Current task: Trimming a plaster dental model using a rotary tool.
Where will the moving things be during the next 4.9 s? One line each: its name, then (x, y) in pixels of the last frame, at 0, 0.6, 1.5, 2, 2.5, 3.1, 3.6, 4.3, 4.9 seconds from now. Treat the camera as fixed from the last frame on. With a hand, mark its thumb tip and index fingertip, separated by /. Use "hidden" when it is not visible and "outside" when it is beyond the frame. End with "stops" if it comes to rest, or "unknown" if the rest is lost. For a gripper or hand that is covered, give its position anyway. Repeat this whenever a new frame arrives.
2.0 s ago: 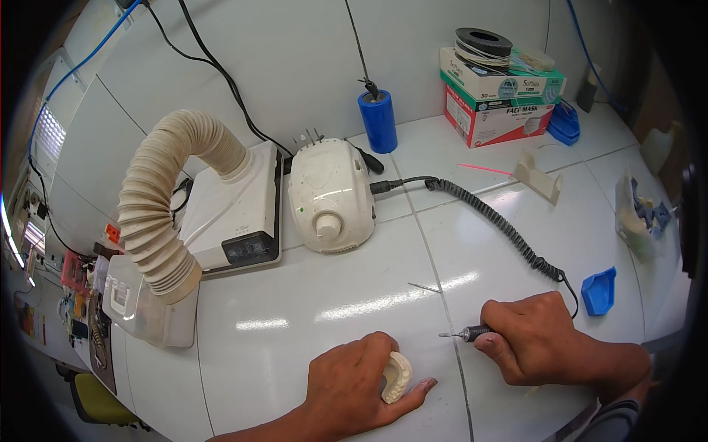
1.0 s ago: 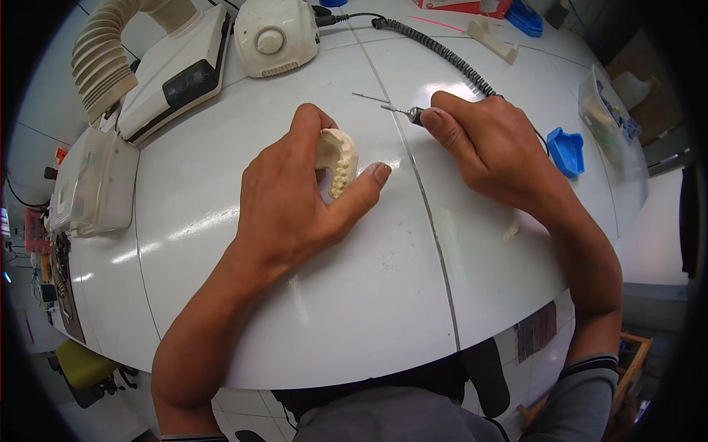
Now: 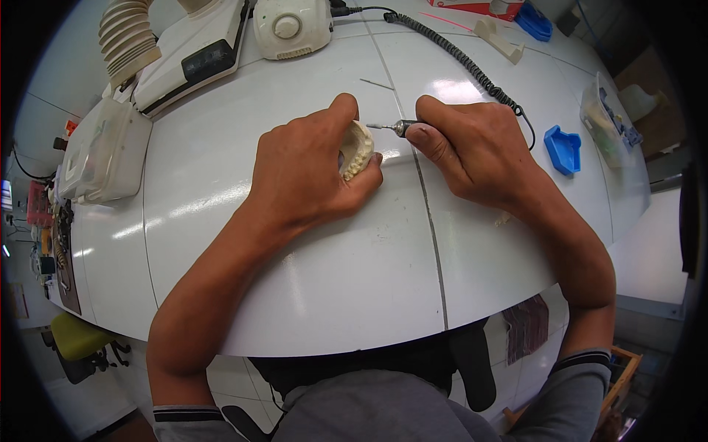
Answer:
cream plaster dental model: (356, 150) (358, 156) (354, 157) (354, 158) (353, 159) (353, 159) (350, 158) (347, 159) (344, 157)
black rotary handpiece with coiled cord: (410, 129) (407, 145) (402, 144) (404, 146) (402, 148) (401, 148) (399, 146) (401, 148) (404, 141)
left hand: (370, 159)/(344, 132) (373, 162)/(346, 135) (369, 163)/(342, 136) (370, 164)/(343, 138) (368, 165)/(342, 137) (372, 165)/(339, 144) (369, 164)/(341, 140) (370, 165)/(336, 144) (368, 166)/(340, 138)
right hand: (404, 132)/(437, 137) (401, 152)/(437, 148) (400, 153)/(434, 150) (400, 155)/(434, 150) (399, 156)/(433, 151) (403, 158)/(437, 154) (397, 157)/(431, 152) (397, 159)/(429, 153) (403, 149)/(431, 146)

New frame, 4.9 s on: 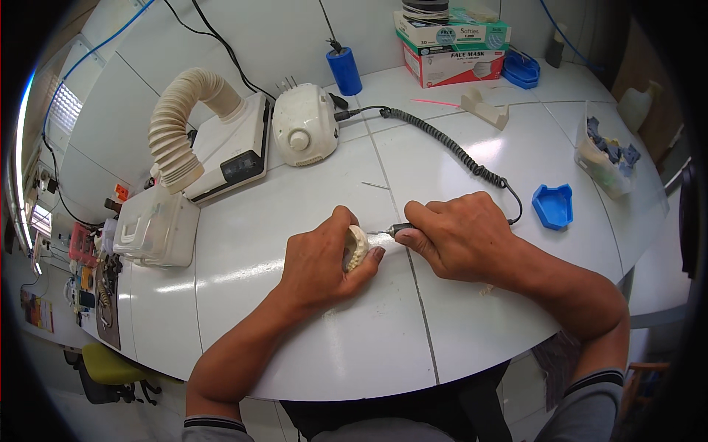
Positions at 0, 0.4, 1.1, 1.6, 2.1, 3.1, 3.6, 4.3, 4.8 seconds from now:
cream plaster dental model: (355, 246) (353, 248) (365, 247) (369, 241) (372, 239) (373, 242) (371, 238) (371, 239) (372, 245)
black rotary handpiece with coiled cord: (402, 230) (408, 217) (404, 235) (407, 231) (409, 232) (409, 235) (408, 230) (407, 234) (407, 237)
left hand: (375, 252)/(352, 230) (375, 260)/(356, 233) (384, 256)/(357, 236) (384, 249)/(354, 238) (383, 249)/(352, 242) stops
right hand: (399, 238)/(426, 230) (403, 219)/(432, 222) (400, 241)/(427, 233) stops

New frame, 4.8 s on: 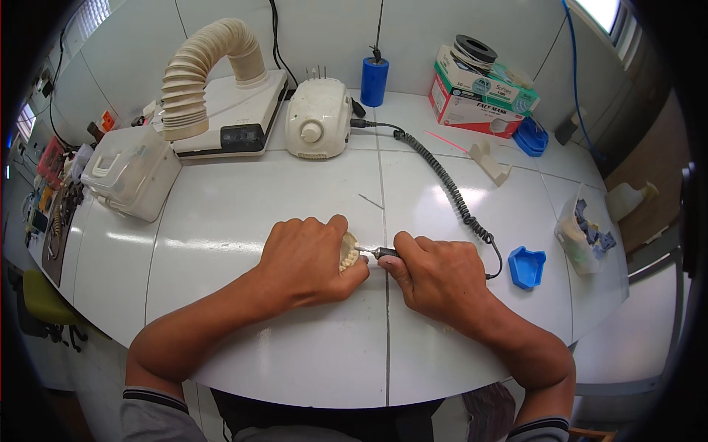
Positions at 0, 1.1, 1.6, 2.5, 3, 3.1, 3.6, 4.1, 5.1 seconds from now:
cream plaster dental model: (348, 252) (346, 242) (347, 246) (339, 241) (334, 234) (337, 230) (339, 238) (353, 239) (352, 239)
black rotary handpiece with coiled cord: (387, 254) (388, 246) (388, 249) (409, 229) (411, 226) (414, 222) (405, 233) (394, 239) (392, 242)
left hand: (357, 260)/(324, 247) (352, 254)/(322, 243) (353, 257)/(324, 241) (360, 259)/(341, 228) (359, 250)/(339, 231) (363, 250)/(339, 227) (359, 257)/(335, 232) (359, 249)/(333, 228) (356, 248)/(331, 228)
right hand: (380, 258)/(409, 256) (380, 255)/(410, 256) (381, 256)/(412, 258) (408, 225)/(422, 245) (411, 224)/(427, 245) (414, 217)/(429, 242) (401, 232)/(425, 247) (388, 244)/(417, 249) (388, 246)/(417, 251)

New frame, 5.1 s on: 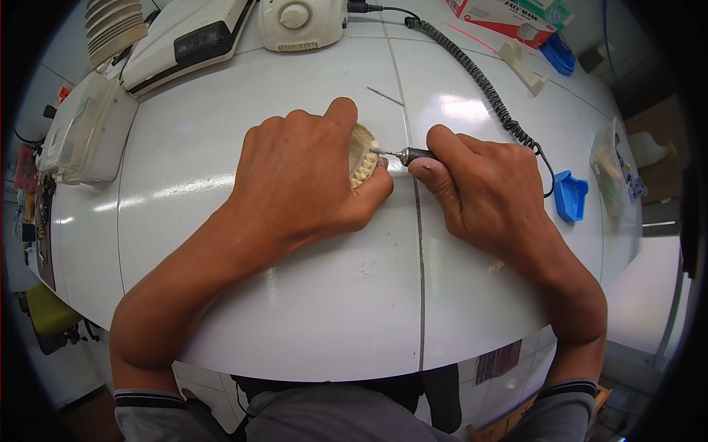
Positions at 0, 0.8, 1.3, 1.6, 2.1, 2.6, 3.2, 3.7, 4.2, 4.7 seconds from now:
cream plaster dental model: (362, 155) (363, 158) (360, 158) (361, 160) (355, 161) (353, 160) (357, 163) (354, 165) stops
black rotary handpiece with coiled cord: (417, 157) (415, 160) (412, 159) (414, 162) (413, 161) (407, 162) (407, 163) (416, 166) (407, 171) (408, 171)
left hand: (368, 167)/(331, 143) (368, 168)/(329, 147) (366, 169)/(327, 148) (367, 169)/(330, 147) (367, 171)/(329, 150) (362, 171)/(326, 150) (364, 174)/(330, 147) (368, 178)/(328, 157) stops
right hand: (413, 163)/(449, 170) (406, 171)/(445, 170) (405, 171)/(443, 170) (404, 173)/(442, 170) (405, 174)/(441, 172) (400, 172)/(436, 170) (400, 174)/(437, 171) (407, 180)/(443, 174) (398, 183)/(438, 175) (398, 184)/(439, 175)

